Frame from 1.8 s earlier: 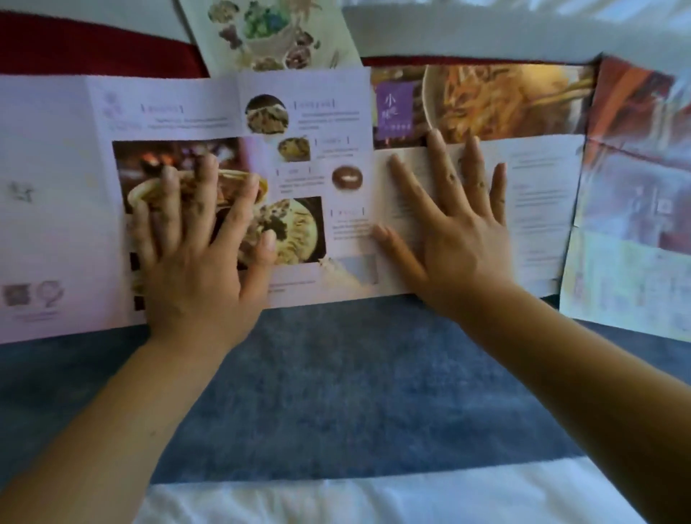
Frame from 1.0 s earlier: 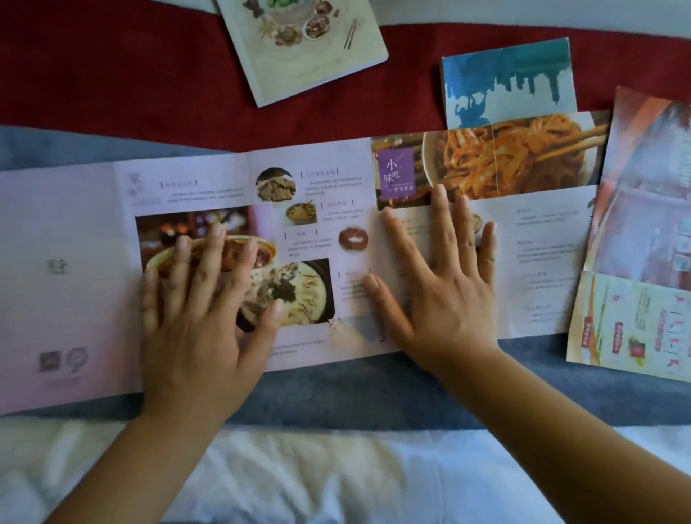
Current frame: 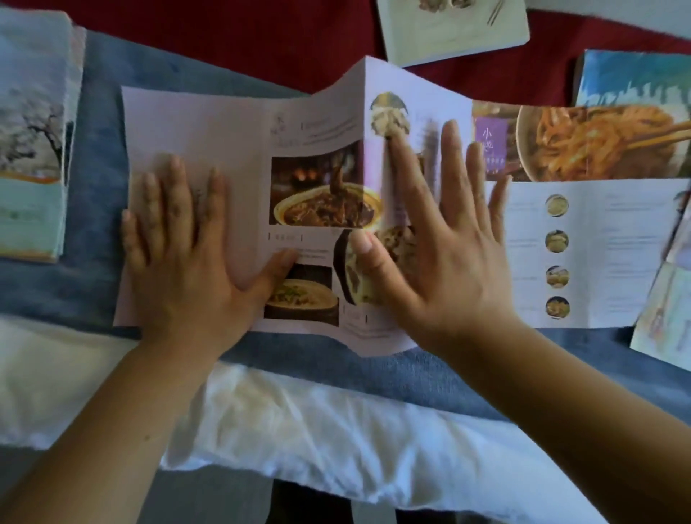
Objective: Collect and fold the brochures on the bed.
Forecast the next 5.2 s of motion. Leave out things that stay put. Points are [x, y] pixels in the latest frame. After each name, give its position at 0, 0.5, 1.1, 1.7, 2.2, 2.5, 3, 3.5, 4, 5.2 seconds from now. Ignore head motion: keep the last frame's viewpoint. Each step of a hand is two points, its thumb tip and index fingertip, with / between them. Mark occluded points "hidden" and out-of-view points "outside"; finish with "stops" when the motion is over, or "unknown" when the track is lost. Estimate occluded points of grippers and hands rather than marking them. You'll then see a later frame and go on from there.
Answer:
pink food brochure with crab cover: [405, 214] [421, 220] [478, 223] [508, 222] [496, 233] [485, 241] [479, 236] [511, 213] [418, 200] [421, 207]
left hand: [291, 250]/[208, 166] [284, 242]/[222, 165] [393, 261]/[343, 165] [458, 274]/[423, 172] [477, 262]/[422, 177] [441, 264]/[408, 197] [435, 259]/[407, 192] [462, 251]/[441, 183] [335, 244]/[329, 182] [437, 249]/[380, 154]
right hand: [369, 224]/[406, 132] [352, 232]/[367, 171] [520, 233]/[544, 171] [501, 234]/[536, 170] [466, 248]/[489, 181] [464, 252]/[476, 191] [454, 249]/[458, 191] [502, 228]/[521, 169] [408, 230]/[422, 168] [431, 226]/[465, 160]

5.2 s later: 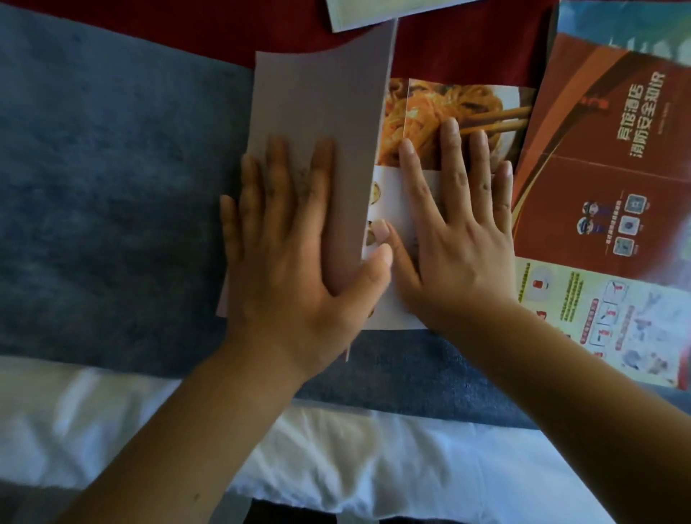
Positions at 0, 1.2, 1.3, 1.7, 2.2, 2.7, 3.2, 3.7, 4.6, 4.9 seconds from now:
pink food brochure with crab cover: [373, 194] [557, 221] [564, 219] [571, 225] [516, 227] [371, 215] [352, 209] [197, 171] [124, 173] [36, 163]
left hand: [385, 243]/[317, 135] [536, 275]/[494, 169] [532, 275]/[492, 172] [566, 262]/[509, 165] [499, 260]/[455, 173] [366, 245]/[300, 162] [359, 248]/[294, 189] [144, 220]/[123, 145] [181, 256]/[90, 170] [163, 258]/outside
right hand: [388, 216]/[424, 137] [575, 232]/[608, 169] [600, 231]/[639, 168] [585, 242]/[622, 179] [540, 258]/[582, 192] [409, 244]/[417, 178] [386, 235]/[390, 172] [216, 208]/[203, 130] [161, 197]/[140, 144] [97, 190]/[59, 123]

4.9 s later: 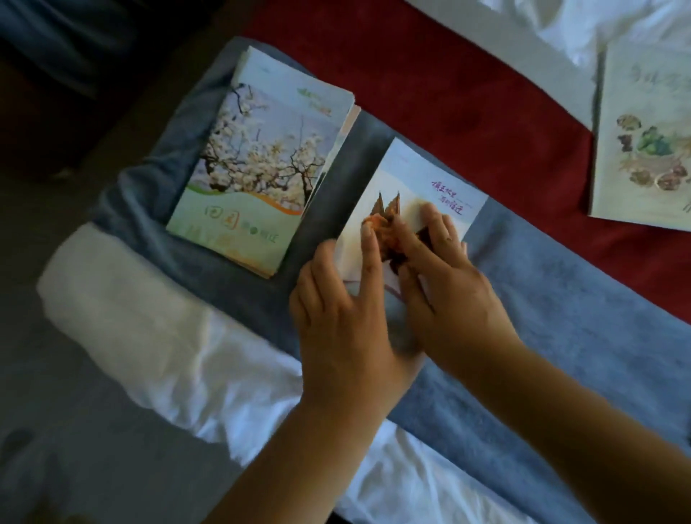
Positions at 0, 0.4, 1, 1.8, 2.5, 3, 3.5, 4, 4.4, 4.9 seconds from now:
pink food brochure with crab cover: [397, 243] [272, 169] [267, 156] [259, 161] stops
red fire safety leaflet: outside outside outside outside outside outside outside [525, 357] [511, 318] [516, 305]
left hand: [432, 332]/[365, 227] [295, 254]/[235, 169] [288, 232]/[245, 165] [311, 237]/[301, 188] outside outside outside outside [597, 334]/[612, 293] [533, 332]/[512, 258]
right hand: [404, 265]/[398, 212] [283, 198]/[293, 132] [276, 175]/[262, 102] [331, 183]/[337, 132] outside outside outside [653, 422]/[633, 367] [602, 382]/[626, 332] [580, 362]/[612, 325]

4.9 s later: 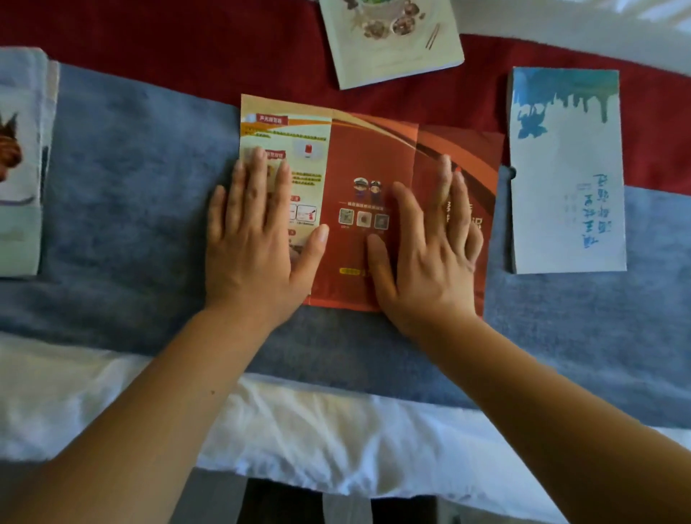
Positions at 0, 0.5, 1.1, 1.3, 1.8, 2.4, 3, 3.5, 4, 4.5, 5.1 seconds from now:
red fire safety leaflet: [367, 211] [363, 196] [312, 178] [255, 167] [201, 172] [192, 178] [384, 240] [351, 227] [223, 215] [158, 203] outside
left hand: [318, 224]/[274, 159] [353, 165]/[299, 103] [279, 157]/[267, 91] [218, 160]/[173, 60] [167, 181]/[173, 137] [204, 200]/[164, 148] [393, 268]/[338, 200] [358, 262]/[325, 178] [224, 241]/[175, 157] [225, 276]/[160, 200] [36, 237]/outside
right hand: [376, 234]/[402, 188] [375, 208]/[415, 149] [334, 197]/[350, 140] [289, 192]/[297, 132] [222, 190]/[236, 137] [237, 193]/[247, 136] [413, 263]/[415, 185] [379, 249]/[374, 168] [250, 230]/[248, 178] [187, 231]/[188, 178] outside

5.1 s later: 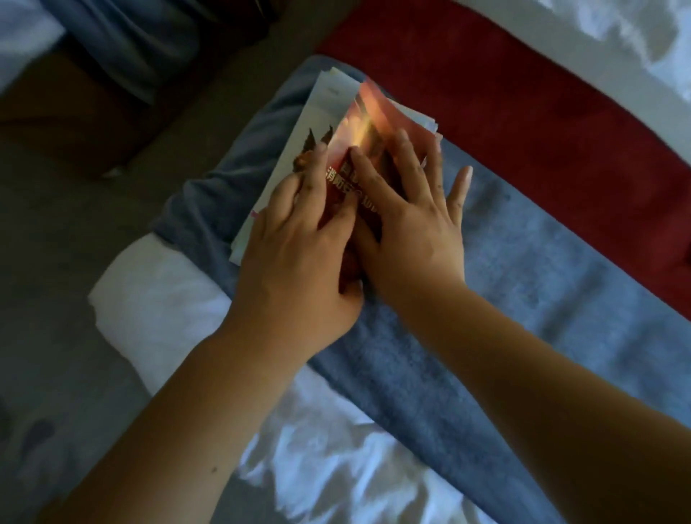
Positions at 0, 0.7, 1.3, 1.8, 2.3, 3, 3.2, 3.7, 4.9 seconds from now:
red fire safety leaflet: [362, 184] [337, 199] [331, 202] stops
white and teal brochure sleeve: outside outside outside outside outside outside outside [685, 354] [581, 310]
left hand: [357, 280]/[354, 193] [343, 255]/[313, 198] [479, 256]/[493, 175] outside outside outside outside outside [688, 469]/[674, 358]
right hand: [348, 201]/[355, 145] [335, 205]/[339, 171] [532, 258]/[529, 188] outside outside outside outside outside outside

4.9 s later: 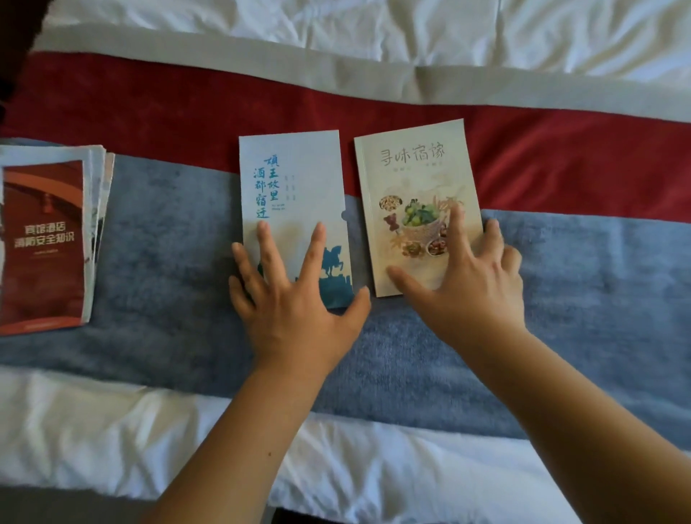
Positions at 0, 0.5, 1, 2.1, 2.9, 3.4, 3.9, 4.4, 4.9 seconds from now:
white and teal brochure sleeve: [294, 221] [289, 218] [291, 216] [286, 221] [297, 225] [301, 227] [295, 222] [119, 216] [58, 228]
cream illustrated food booklet: [419, 207] [419, 208] [402, 201] [399, 219] [384, 220] [368, 221] [336, 201] [146, 189] [81, 195]
left hand: [364, 290]/[316, 222] [349, 267]/[317, 218] [340, 270]/[306, 222] [338, 272]/[295, 222] [352, 281]/[315, 234] [318, 277]/[286, 236] [304, 272]/[262, 231] [108, 270]/[48, 223] [45, 283]/[6, 245]
right hand: [390, 265]/[462, 198] [360, 266]/[430, 188] [344, 249]/[411, 178] [374, 256]/[466, 192] [362, 269]/[440, 191] [367, 262]/[401, 209] [339, 280]/[325, 225] [162, 275]/[135, 246] [73, 296]/[57, 249]

